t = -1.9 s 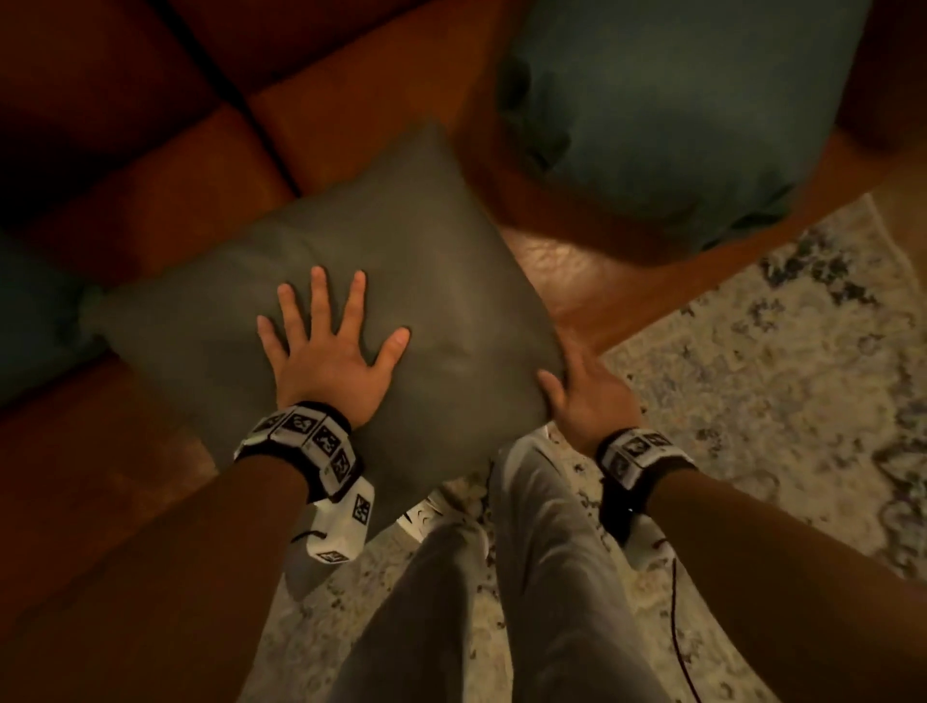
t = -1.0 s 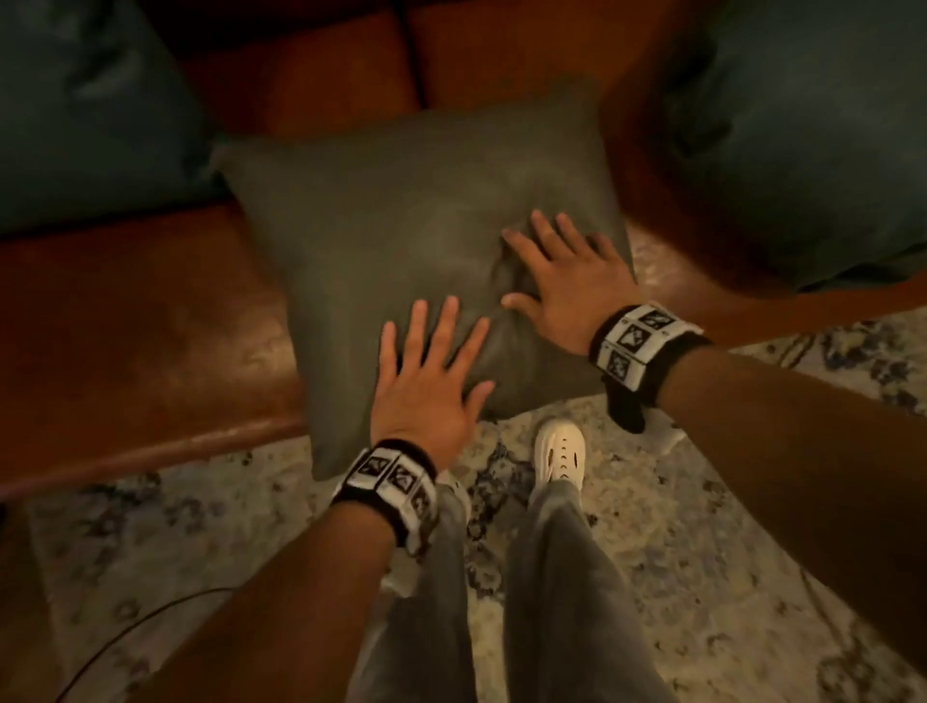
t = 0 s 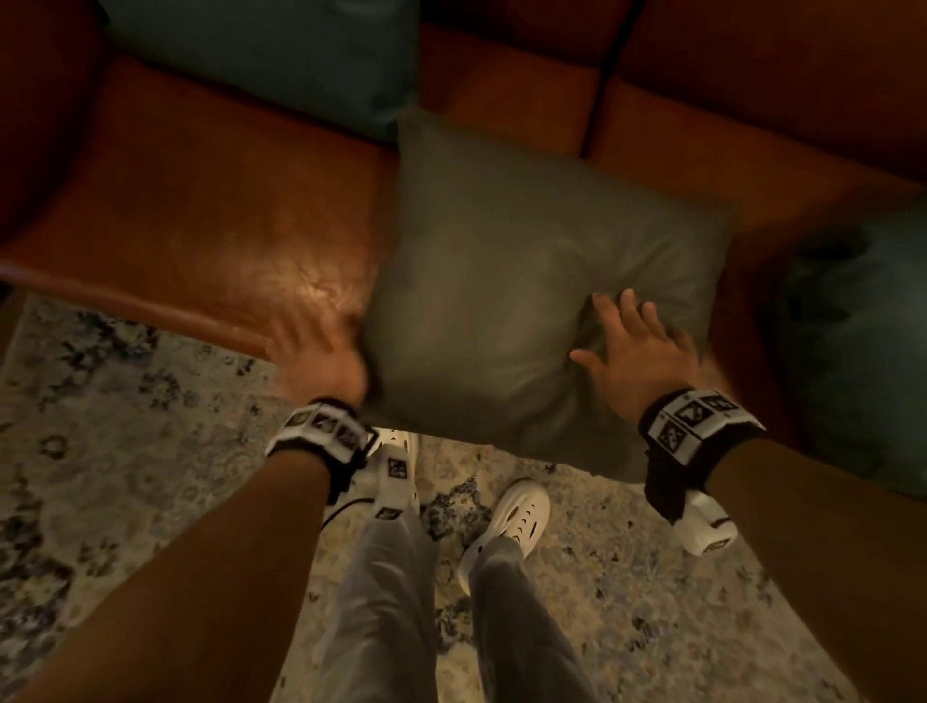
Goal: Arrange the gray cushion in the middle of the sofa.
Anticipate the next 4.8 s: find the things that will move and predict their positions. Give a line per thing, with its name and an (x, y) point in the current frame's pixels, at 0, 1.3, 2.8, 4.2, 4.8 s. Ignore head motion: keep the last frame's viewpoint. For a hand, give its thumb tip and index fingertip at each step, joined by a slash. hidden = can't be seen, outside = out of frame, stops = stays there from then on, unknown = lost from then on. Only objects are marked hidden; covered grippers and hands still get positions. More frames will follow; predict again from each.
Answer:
gray cushion: (539, 297) (554, 270) (554, 270) (543, 300) (531, 306)
left hand: (331, 314)/(294, 299) (516, 148)/(505, 106) (555, 257)/(554, 201) (390, 345)/(357, 410) (335, 414)/(306, 395)
right hand: (578, 344)/(602, 290) (607, 234)/(628, 218) (558, 272)/(570, 230) (656, 475)/(655, 477) (702, 497)/(701, 486)

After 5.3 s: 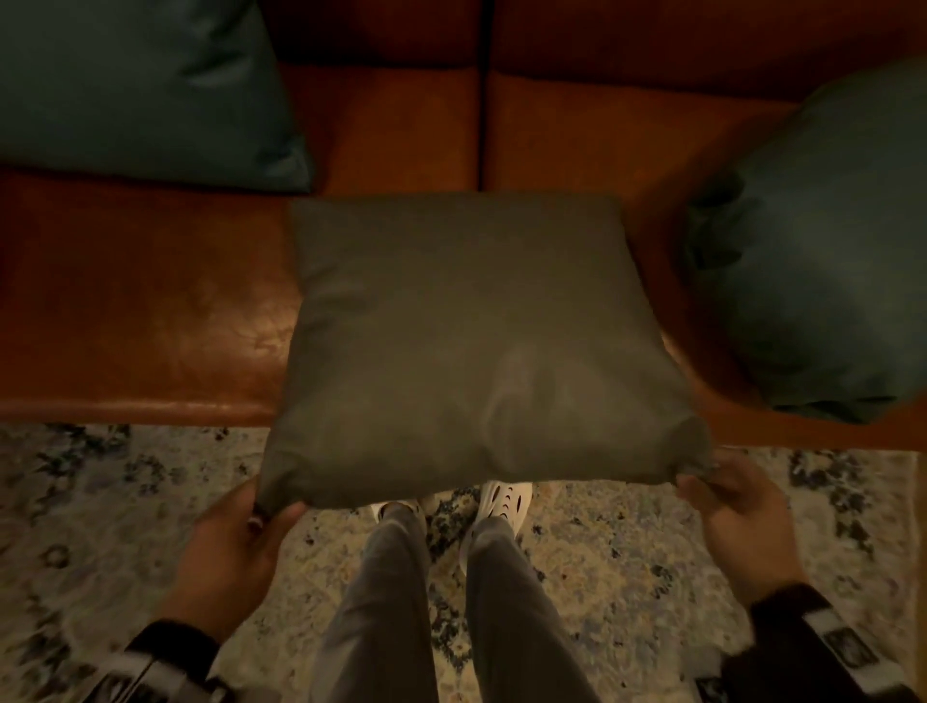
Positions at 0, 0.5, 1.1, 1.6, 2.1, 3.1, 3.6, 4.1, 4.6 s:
gray cushion: (475, 348) (467, 317) (468, 330) (460, 334) (468, 347) (471, 325) (464, 321) stops
left hand: (308, 506)/(303, 503) (219, 153)/(231, 215) (348, 337)/(335, 347) (455, 308)/(463, 252) (425, 209)/(414, 193) (525, 304)/(496, 228) (525, 314)/(499, 239) (525, 332)/(503, 249) (384, 466)/(394, 412)
right hand: (668, 471)/(683, 452) (678, 150)/(692, 149) (599, 318)/(621, 326) (505, 261)/(523, 222) (500, 208)/(507, 187) (534, 198)/(550, 171) (613, 322)/(634, 305) (615, 440)/(637, 423) (512, 381)/(526, 333)

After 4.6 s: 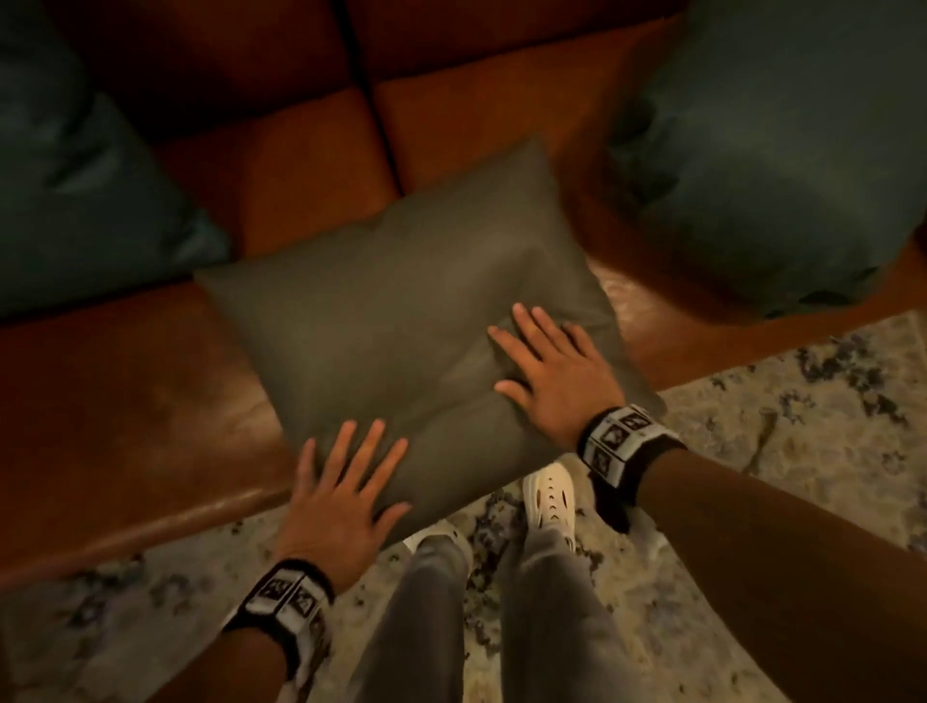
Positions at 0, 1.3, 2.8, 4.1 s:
gray cushion: (427, 341) (437, 349) (438, 358) (420, 283)
left hand: (397, 513)/(390, 454) (378, 443)/(311, 427) (266, 262)/(256, 256) (255, 343)/(270, 347)
right hand: (496, 382)/(494, 329) (423, 405)/(384, 299) (451, 196)/(461, 177) (556, 214)/(566, 211)

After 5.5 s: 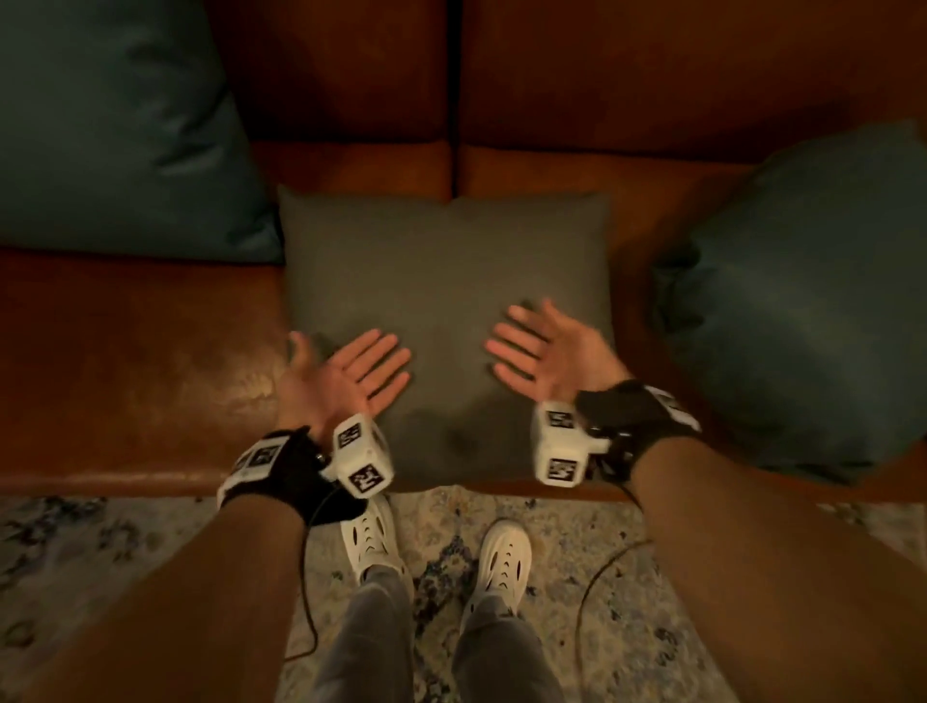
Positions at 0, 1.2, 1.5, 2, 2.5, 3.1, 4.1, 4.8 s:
gray cushion: (449, 333) (451, 343) (465, 240) (468, 45) (457, 48) (459, 48) (462, 38) (459, 29)
left hand: (304, 322)/(380, 339) (301, 158)/(290, 217) (235, 71)/(266, 97) outside outside outside outside outside
right hand: (532, 305)/(510, 317) (598, 187)/(604, 228) (661, 98)/(654, 101) outside outside outside outside outside

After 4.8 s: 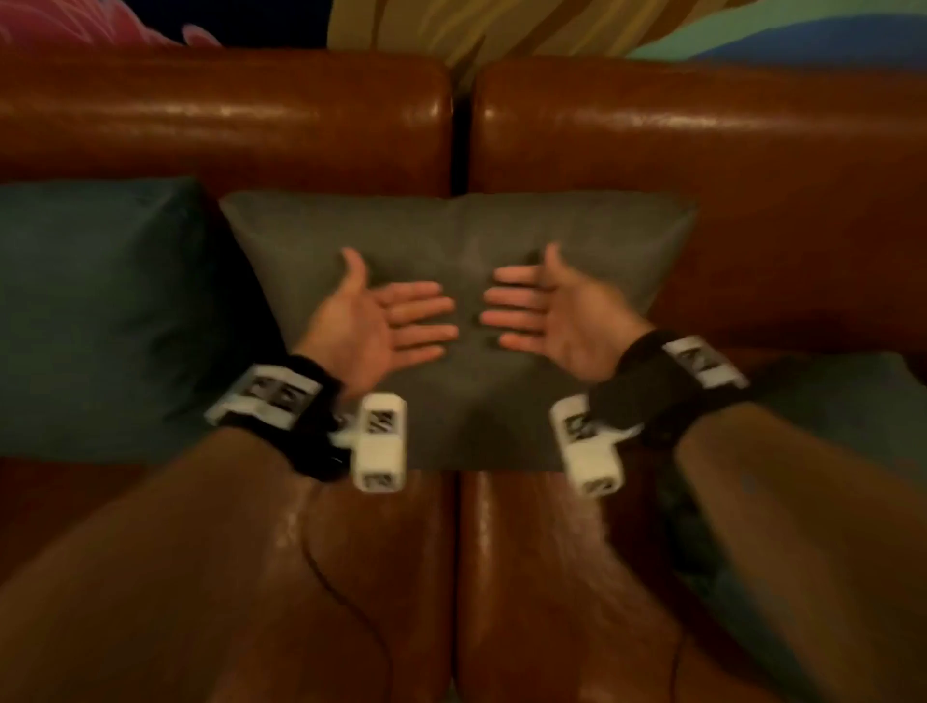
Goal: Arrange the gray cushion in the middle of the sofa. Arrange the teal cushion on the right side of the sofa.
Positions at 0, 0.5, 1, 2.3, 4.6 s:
gray cushion: (459, 326) (460, 320) (467, 299) (450, 333) (450, 333)
left hand: (354, 247)/(436, 298) (421, 421)/(407, 430) (420, 477)/(419, 478) (348, 484)/(350, 485) outside
right hand: (544, 249)/(496, 288) (508, 421)/(500, 429) (494, 485)/(489, 473) (601, 499)/(604, 496) outside

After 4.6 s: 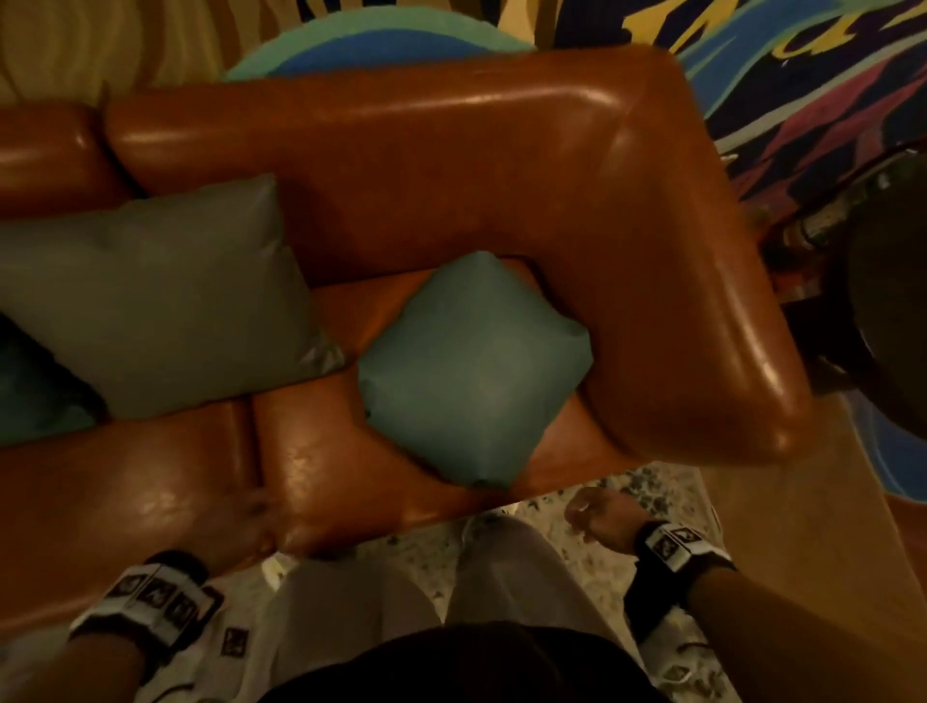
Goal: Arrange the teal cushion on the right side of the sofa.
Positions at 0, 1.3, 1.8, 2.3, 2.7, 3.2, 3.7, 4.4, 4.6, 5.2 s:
small teal cushion: (475, 370) (444, 423) (445, 423) (446, 429) (442, 425) (431, 420) (423, 420) (420, 421) (423, 410) (453, 428)
left hand: (284, 510)/(282, 522) (343, 374)/(345, 385) (360, 355)/(358, 364) (352, 378)/(352, 380) (312, 387)/(313, 386) (285, 378)/(293, 385) (334, 379)/(323, 380) (302, 389)/(295, 375) (359, 350)/(358, 334) (491, 357)/(486, 353)
right hand: (573, 519)/(567, 526) (520, 326)/(510, 325) (487, 338)/(483, 337) (481, 340)/(477, 334) (489, 338)/(482, 342) (465, 317)/(474, 307) (437, 453)/(435, 427) (425, 455)/(437, 437) (473, 376)/(502, 347) (488, 388)/(515, 383)

